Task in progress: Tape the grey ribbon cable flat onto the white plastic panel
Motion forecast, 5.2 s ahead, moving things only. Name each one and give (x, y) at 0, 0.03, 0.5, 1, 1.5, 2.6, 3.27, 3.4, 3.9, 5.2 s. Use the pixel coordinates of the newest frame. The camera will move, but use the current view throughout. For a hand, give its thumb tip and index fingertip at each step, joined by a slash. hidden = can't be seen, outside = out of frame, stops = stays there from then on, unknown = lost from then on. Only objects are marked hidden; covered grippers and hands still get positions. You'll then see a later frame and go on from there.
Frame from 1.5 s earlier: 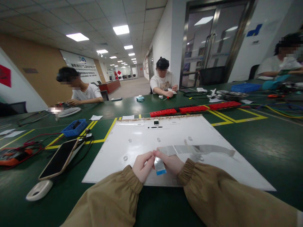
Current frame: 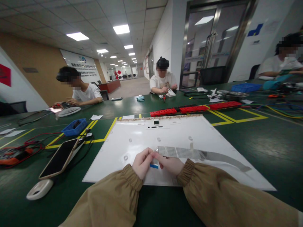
grey ribbon cable with blue tab: (195, 154) (196, 154) (194, 151) (193, 150) (194, 148) (196, 155) (192, 149) (193, 151) (194, 154) (181, 134)
left hand: (154, 152)/(153, 160) (154, 152)/(153, 160) (159, 159)/(156, 161) (162, 162)/(158, 160) (158, 156)/(159, 160) (157, 155)/(157, 160) (150, 148)/(149, 153) (152, 152)/(152, 152) (153, 150)/(155, 158) (151, 151)/(154, 159)
right hand: (152, 152)/(162, 166) (152, 152)/(162, 166) (153, 151)/(162, 165) (153, 151)/(159, 163) (153, 150)/(158, 162) (153, 150)/(163, 165) (159, 142)/(161, 150) (159, 142)/(161, 151) (158, 144)/(157, 154) (165, 133)/(169, 138)

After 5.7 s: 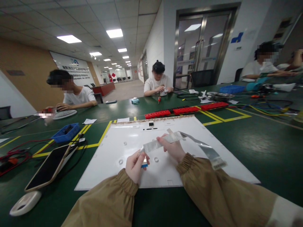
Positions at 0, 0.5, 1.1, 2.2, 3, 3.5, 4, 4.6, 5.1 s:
grey ribbon cable with blue tab: (174, 137) (163, 134) (166, 133) (158, 138) (146, 154) (146, 152) (137, 161) (137, 166) (141, 150)
left hand: (145, 152)/(148, 160) (137, 147)/(141, 154) (135, 146)/(139, 153) (120, 143)/(126, 140) (116, 140)/(114, 142) (118, 141)/(115, 144) unknown
right hand: (157, 137)/(161, 143) (165, 130)/(166, 137) (169, 127)/(169, 134) (163, 134)/(161, 135) (159, 157)/(149, 151) (156, 149)/(158, 157) (147, 159)/(151, 164) (150, 159)/(149, 161) (149, 153)/(149, 154)

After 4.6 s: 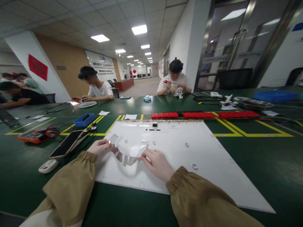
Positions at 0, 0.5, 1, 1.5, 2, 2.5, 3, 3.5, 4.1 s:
grey ribbon cable with blue tab: (131, 161) (137, 147) (141, 147) (143, 149) (143, 152) (144, 143) (147, 149) (141, 144) (143, 147)
left hand: (112, 144)/(109, 147) (113, 146)/(108, 150) (114, 148)/(111, 148) (112, 145)/(112, 144) (115, 146)/(116, 148) (115, 144)/(118, 144) (116, 150)/(121, 149) (114, 146)/(119, 145) (115, 149)/(120, 150)
right hand: (142, 157)/(142, 160) (142, 151)/(143, 153) (143, 148)/(144, 151) (146, 149)/(147, 158) (145, 151)/(146, 160) (152, 145)/(149, 142) unknown

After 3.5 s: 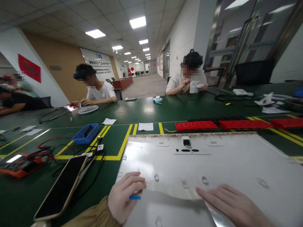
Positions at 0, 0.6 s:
grey ribbon cable with blue tab: (190, 193) (185, 189)
right hand: (217, 203)/(197, 190) (200, 200)/(189, 194)

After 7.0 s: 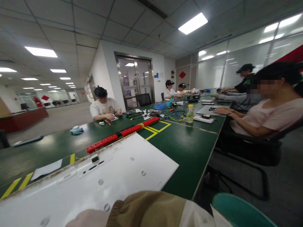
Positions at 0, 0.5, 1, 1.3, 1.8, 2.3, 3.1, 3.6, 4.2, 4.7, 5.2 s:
grey ribbon cable with blue tab: hidden outside (48, 225) (59, 210) (82, 194) (82, 190) (85, 187) (83, 190) (81, 193) (80, 195) (79, 196)

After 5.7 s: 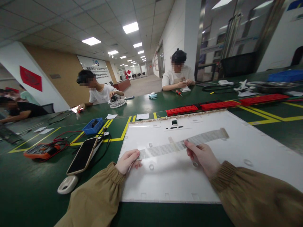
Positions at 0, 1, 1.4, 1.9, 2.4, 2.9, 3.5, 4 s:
grey ribbon cable with blue tab: (177, 146) (178, 147) (179, 145) (180, 144) (180, 145) (180, 145) (182, 142) (187, 140)
left hand: (140, 151)/(138, 160) (141, 153)/(140, 160) (139, 153)/(142, 148) (145, 162)/(145, 145) (146, 161)/(147, 149) (141, 155)/(146, 148) (142, 157)/(149, 146) (147, 162)/(154, 150)
right hand: (183, 141)/(189, 154) (184, 141)/(190, 154) (185, 140)/(190, 154) (186, 139)/(191, 152) (185, 140)/(190, 152) (185, 140)/(190, 153) (188, 138)/(192, 150) (194, 134)/(197, 146)

